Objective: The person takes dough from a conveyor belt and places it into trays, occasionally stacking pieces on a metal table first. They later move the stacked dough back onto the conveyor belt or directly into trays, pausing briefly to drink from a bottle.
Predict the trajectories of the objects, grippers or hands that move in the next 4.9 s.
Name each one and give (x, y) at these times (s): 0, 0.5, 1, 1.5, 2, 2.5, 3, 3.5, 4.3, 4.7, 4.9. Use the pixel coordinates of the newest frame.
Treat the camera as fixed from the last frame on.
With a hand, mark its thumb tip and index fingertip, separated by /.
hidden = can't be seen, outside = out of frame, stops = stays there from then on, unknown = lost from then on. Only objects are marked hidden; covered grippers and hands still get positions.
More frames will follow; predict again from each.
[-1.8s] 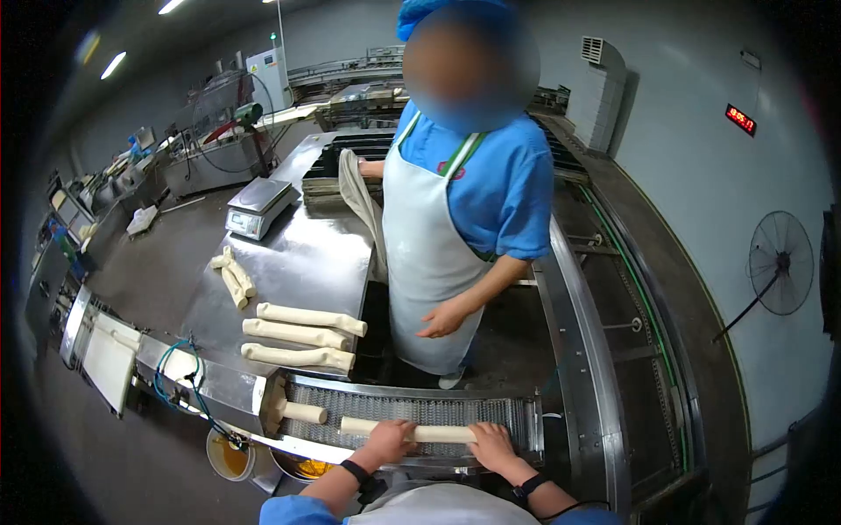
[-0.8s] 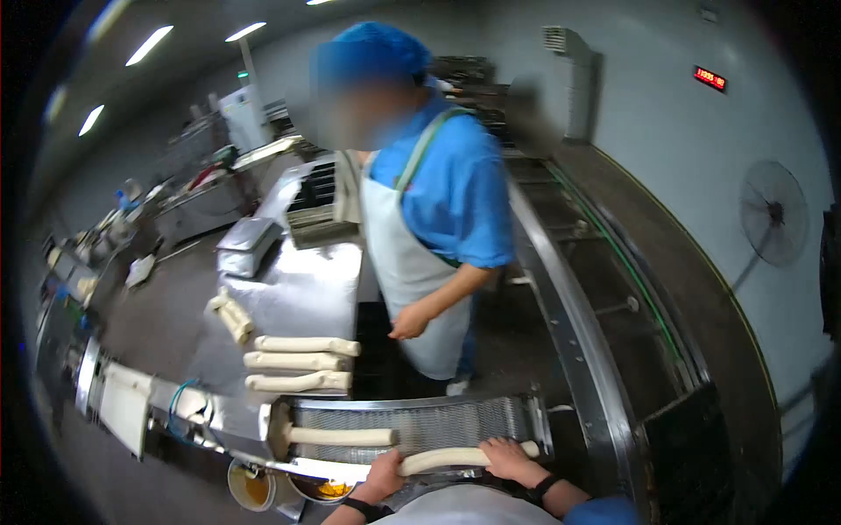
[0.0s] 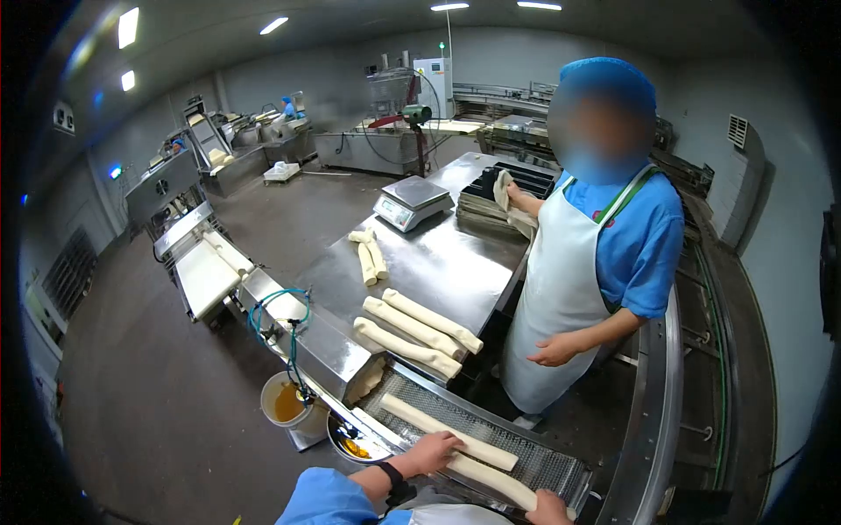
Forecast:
pale dough log: (493, 479) (530, 487) hidden hidden (745, 490) (760, 428) stops
pale dough log: (447, 432) (481, 448) (545, 471) (571, 479) (632, 478) (681, 475) hidden (750, 474) (738, 333) stops
pale dough log: hidden (404, 401) (404, 401) (404, 401) (404, 401) (404, 401) (463, 434) (490, 453) (538, 483) (536, 497) (508, 487)
left hand: (451, 461)/(462, 445) (440, 443)/(454, 428) (466, 467)/(476, 447) (486, 474)/(491, 456) (550, 487)/(552, 487) (591, 495)/(591, 494) (528, 478)/(546, 459) (485, 460)/(502, 440) (514, 478)/(523, 464) (524, 503)/(535, 492) (484, 486)/(501, 473)
right hand: (532, 507)/(535, 496) outside/(552, 515) outside (702, 522)/(699, 521) (687, 504)/(698, 509) outside (736, 496)/(738, 492) (707, 480)/(720, 483) (571, 504)/(583, 494) (563, 501)/(572, 494) (563, 503)/(570, 490)

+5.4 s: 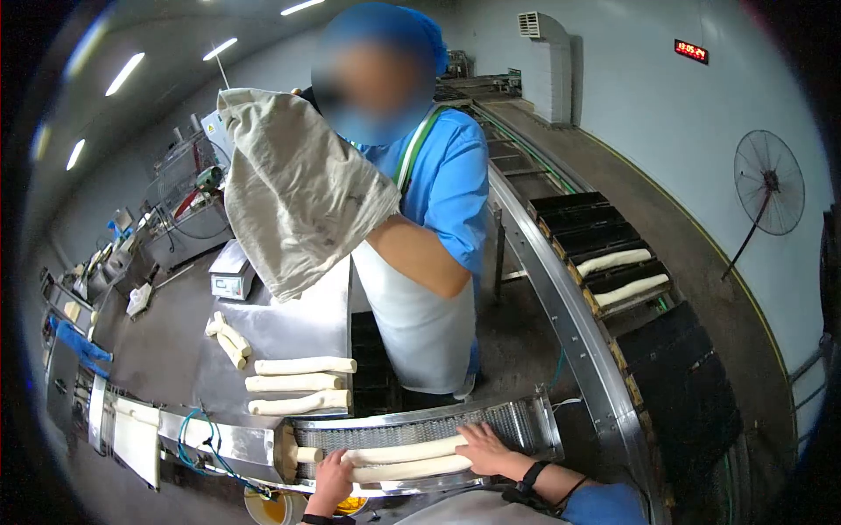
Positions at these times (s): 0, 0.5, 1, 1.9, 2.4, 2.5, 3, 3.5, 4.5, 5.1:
pale dough log: (410, 469) (446, 467) (482, 462) (457, 478) (419, 486) (425, 485) (457, 481) (483, 475) (306, 415) (286, 414)
pale dough log: (401, 453) (451, 447) (491, 444) (455, 463) (414, 470) (420, 468) (454, 462) (484, 457) (305, 402) (291, 392)
pale dough log: (309, 455) (309, 455) (309, 455) (309, 455) (404, 453) (409, 452) (449, 446) (485, 439) (303, 387) (291, 374)
pale dough log: hidden hidden hidden hidden (332, 455) (332, 455) (332, 455) (332, 455) (332, 455) (411, 454)
left hand: (348, 477)/(353, 464) (405, 489)/(400, 468) (433, 482)/(439, 466) (414, 504)/(421, 484) (367, 494)/(371, 486) (374, 487)/(378, 482) (404, 486)/(414, 477) (440, 486)/(447, 475) (234, 423)/(236, 408) (390, 466)/(384, 443)
right hand: (473, 460)/(459, 448) (504, 458)/(493, 450) (526, 473)/(522, 458) (501, 482)/(500, 468) (475, 474)/(462, 467) (479, 473)/(468, 467) (511, 464)/(505, 460) (545, 459)/(538, 453) (346, 410)/(328, 403) (461, 462)/(461, 437)

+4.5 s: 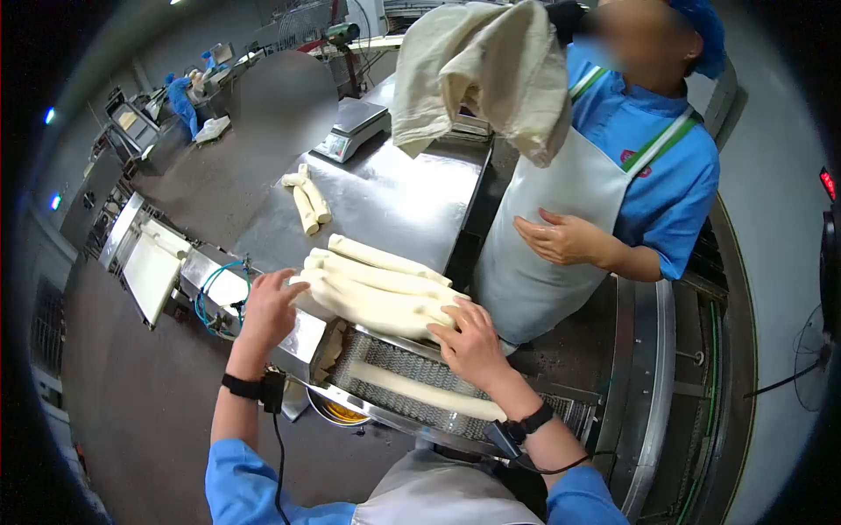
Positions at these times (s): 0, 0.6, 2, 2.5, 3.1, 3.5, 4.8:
pale dough log: (371, 316) (341, 307) stops
pale dough log: (376, 302) (355, 287) stops
pale dough log: (381, 283) (367, 261) stops
pale dough log: (423, 391) (467, 407) (397, 404) (426, 399) (475, 428) (500, 439) (717, 430)
pale dough log: hidden (356, 363) (356, 363) (430, 377) (477, 410) (501, 416) (703, 423)
pale dough log: hidden hidden hidden hidden (355, 361) (355, 361) (409, 382)
left hand: (292, 302)/(305, 286) (437, 409)/(445, 384) (337, 396)/(338, 373) (424, 379)/(420, 343) (422, 423)/(453, 411) (444, 432)/(453, 420) (442, 421)/(455, 389)
right hand: (448, 342)/(433, 326) (508, 437)/(522, 413) (464, 432)/(462, 413) (468, 390)/(488, 356) (533, 435)/(504, 424) (540, 459)/(538, 442) (715, 426)/(705, 425)

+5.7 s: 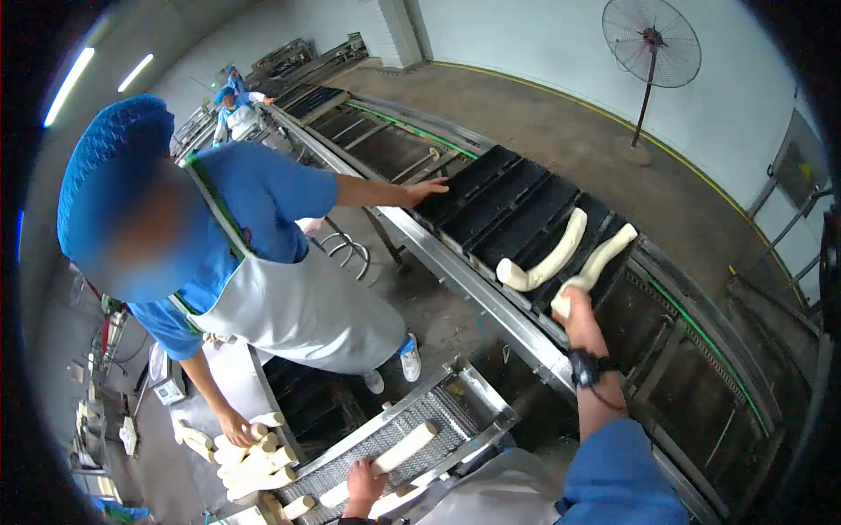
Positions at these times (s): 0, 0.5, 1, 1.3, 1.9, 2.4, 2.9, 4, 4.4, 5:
pale dough log: (595, 265) (667, 344) (672, 377) (672, 377) (672, 377) (672, 377) (672, 377) (672, 377) (672, 377) hidden
pale dough log: (555, 259) (555, 259) (658, 378) (679, 346) (410, 469) (410, 469) (410, 469) (410, 469) (410, 469) hidden
pale dough log: (382, 463) (548, 390) (676, 340) (668, 330) (349, 468) (349, 468) (349, 468) (349, 468) (349, 468) hidden
pale dough log: (297, 508) (297, 508) (297, 508) (297, 508) (297, 508) outside (372, 512) (251, 486) (251, 486) hidden
pale dough log: hidden hidden hidden hidden hidden outside outside outside outside (224, 524)
left hand: (384, 473)/(372, 460) (537, 394)/(546, 380) (609, 393)/(603, 355) (593, 361)/(588, 348) (478, 451)/(486, 433) outside/(327, 513) outside/(357, 513) outside outside outside
right hand: (565, 287)/(563, 287) (636, 386)/(663, 369) (620, 405)/(649, 382) (622, 378)/(652, 345) (584, 414)/(592, 389) (404, 478)/(388, 467) (444, 481)/(425, 471) outside outside (216, 520)/(209, 510)

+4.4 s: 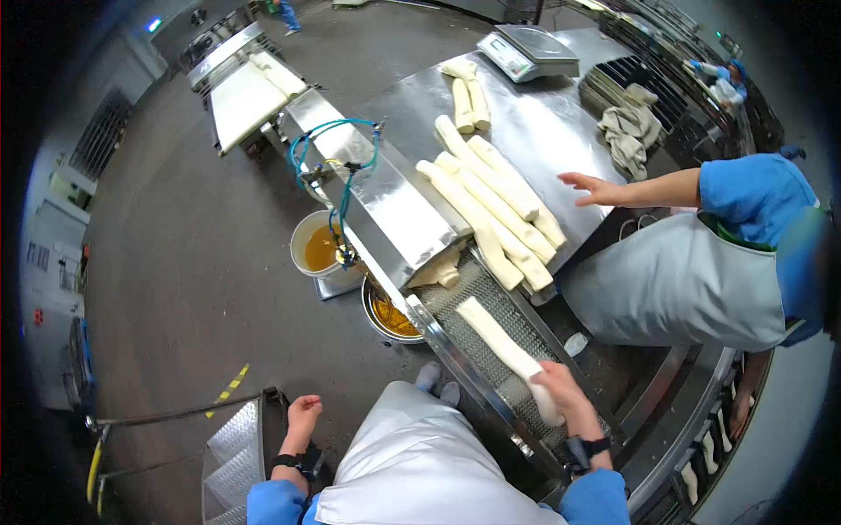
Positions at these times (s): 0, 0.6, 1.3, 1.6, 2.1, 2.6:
pale dough log: (510, 352) (454, 177) (434, 127) stops
left hand: (320, 407)/(319, 399) (286, 375)/(286, 369) (265, 368)/(265, 364) (262, 354)/(263, 349) stops
right hand: (537, 374)/(535, 364) (474, 171)/(479, 156) (389, 113)/(392, 127) (393, 115)/(397, 127) (399, 119)/(407, 130) (392, 141)/(397, 147)

